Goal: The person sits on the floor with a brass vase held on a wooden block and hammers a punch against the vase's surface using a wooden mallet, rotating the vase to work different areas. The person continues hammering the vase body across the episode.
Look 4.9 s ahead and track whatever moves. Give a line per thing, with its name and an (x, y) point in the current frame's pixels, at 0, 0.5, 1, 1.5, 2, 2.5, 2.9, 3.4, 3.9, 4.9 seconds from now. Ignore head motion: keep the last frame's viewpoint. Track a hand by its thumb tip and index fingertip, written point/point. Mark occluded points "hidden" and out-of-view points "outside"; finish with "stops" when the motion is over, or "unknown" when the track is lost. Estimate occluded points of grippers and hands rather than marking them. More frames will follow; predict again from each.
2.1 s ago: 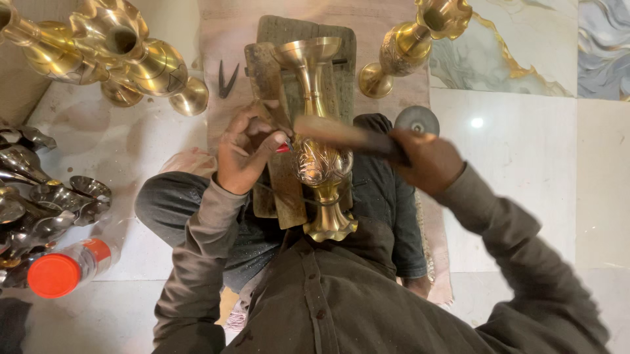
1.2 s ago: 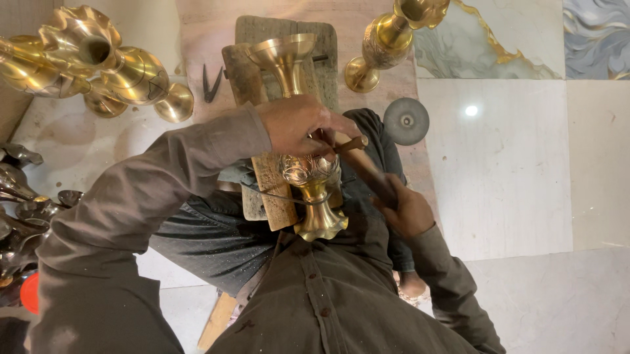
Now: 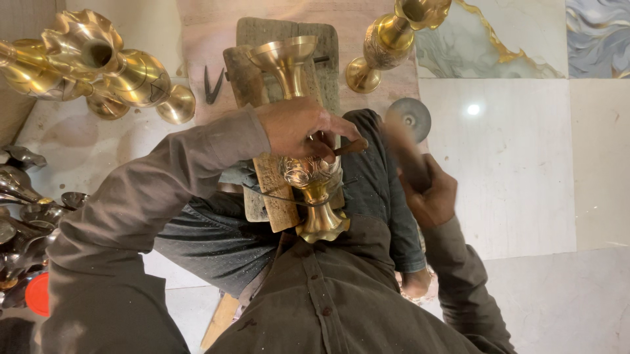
wooden mallet stick: (407, 154) (454, 139) (420, 153) (390, 150) (397, 147) (457, 140) (394, 144) (398, 142) (420, 146) (431, 142)
left hand: (331, 160)/(363, 138) (331, 159)/(362, 136) (330, 159)/(361, 138) (329, 158)/(358, 134) (330, 159)/(362, 137) (333, 156)/(364, 135) (329, 155)/(361, 135) (330, 154)/(362, 132) (328, 154)/(359, 131) (327, 152)/(355, 128)

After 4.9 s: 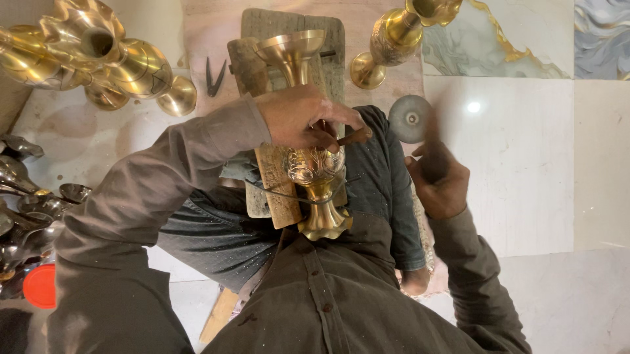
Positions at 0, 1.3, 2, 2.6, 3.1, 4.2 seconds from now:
wooden mallet stick: (435, 141) (409, 132) (398, 130) (464, 118) (419, 139) (462, 113)
small metal punch: (352, 138) (354, 132) (353, 131) (354, 129) stops
left hand: (331, 148)/(360, 124) (334, 144)/(365, 122) (334, 144)/(364, 120) (334, 141)/(364, 115) (331, 141)/(361, 114) (332, 139)/(359, 112)

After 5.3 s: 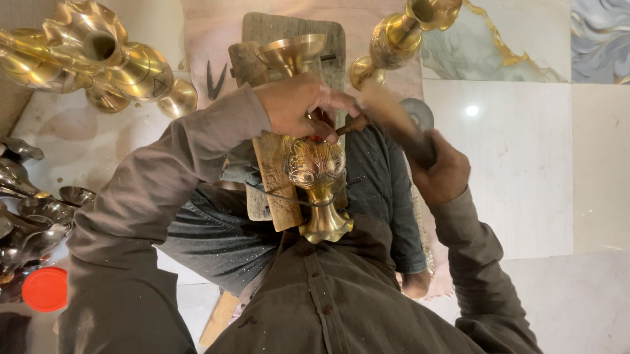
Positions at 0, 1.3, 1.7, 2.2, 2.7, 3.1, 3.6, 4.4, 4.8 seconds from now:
wooden mallet stick: (400, 125) (472, 104) (421, 122) (434, 118) (448, 114) (398, 119) (399, 120) (438, 119) (396, 118)

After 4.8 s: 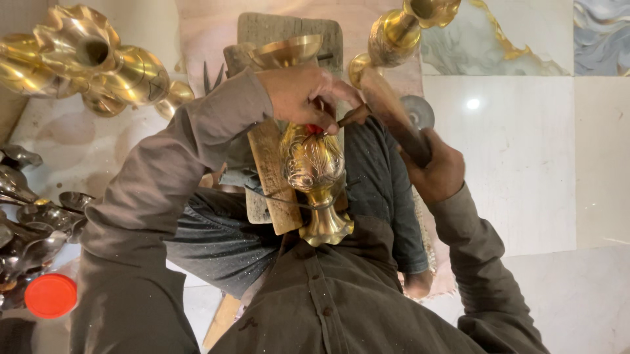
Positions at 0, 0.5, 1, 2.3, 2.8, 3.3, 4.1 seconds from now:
wooden mallet stick: (396, 117) (366, 146) (359, 123) (318, 69) (329, 71) (329, 67) (375, 33)
small metal punch: (351, 118) (329, 98) (299, 120) (312, 106) stops
left hand: (334, 133)/(363, 106) (329, 115)/(341, 78) (307, 133)/(298, 105) (317, 125)/(306, 93) stops
right hand: (397, 152)/(413, 140) (376, 182)/(391, 158) (387, 156)/(389, 118) (371, 76)/(365, 56) (375, 80)/(373, 60) (374, 81)/(379, 65) (370, 82)/(381, 56)

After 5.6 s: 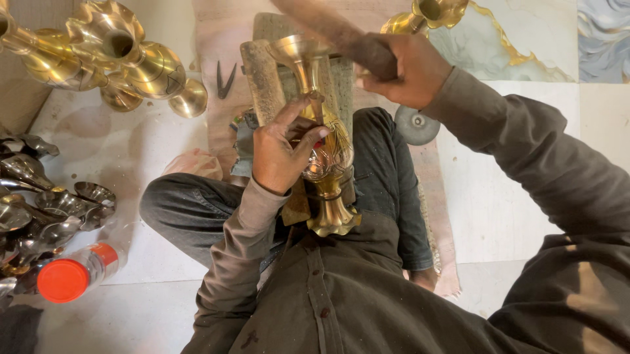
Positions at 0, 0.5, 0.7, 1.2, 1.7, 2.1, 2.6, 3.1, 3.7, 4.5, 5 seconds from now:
wooden mallet stick: (340, 33) (350, 37) (339, 41) (355, 37) (359, 37) (348, 79) (375, 106) (364, 39) (330, 25) (359, 11) (336, 25)
small metal punch: (318, 112) (321, 112) (321, 112) (320, 112) (322, 115) (307, 108) (313, 98) (308, 86) stops
left hand: (324, 130)/(314, 96) (326, 128)/(313, 96) (324, 129)/(317, 96) (324, 129)/(313, 96) (326, 132)/(317, 98) (314, 119)/(303, 88) (323, 112)/(310, 82) (321, 106)/(303, 76) stops
right hand: (360, 83)/(356, 56) (366, 78)/(370, 47) (367, 82)/(376, 62) (366, 79)/(373, 47) (370, 84)/(372, 56) (398, 105)/(398, 83) (402, 128)/(415, 110) (413, 50)/(412, 26) (377, 48)/(374, 28) (373, 53)/(371, 29) (373, 56)/(373, 36)

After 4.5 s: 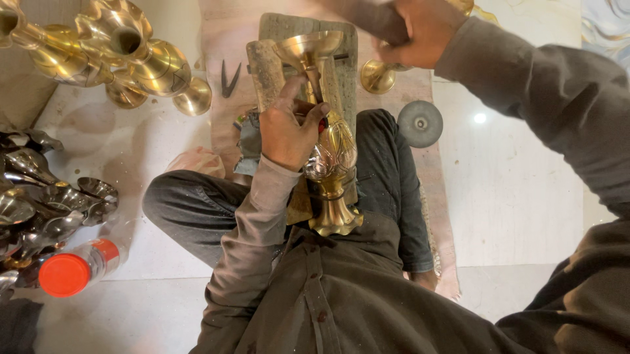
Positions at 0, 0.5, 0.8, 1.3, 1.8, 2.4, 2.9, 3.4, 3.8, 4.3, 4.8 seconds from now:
wooden mallet stick: (364, 14) (341, 27) (332, 48) (335, 34) (344, 21) (329, 54) (327, 53) (328, 53) (363, 20) (369, 19) (367, 23)
right hand: (377, 55)/(376, 31) (377, 58)/(377, 39) (388, 62)/(382, 42) (383, 54)/(379, 38) (377, 59)/(381, 44) (386, 66)/(382, 50) (388, 65)/(377, 48) (380, 70)/(375, 48) (366, 69)/(366, 53) (365, 62)/(365, 48) (364, 66)/(369, 44)

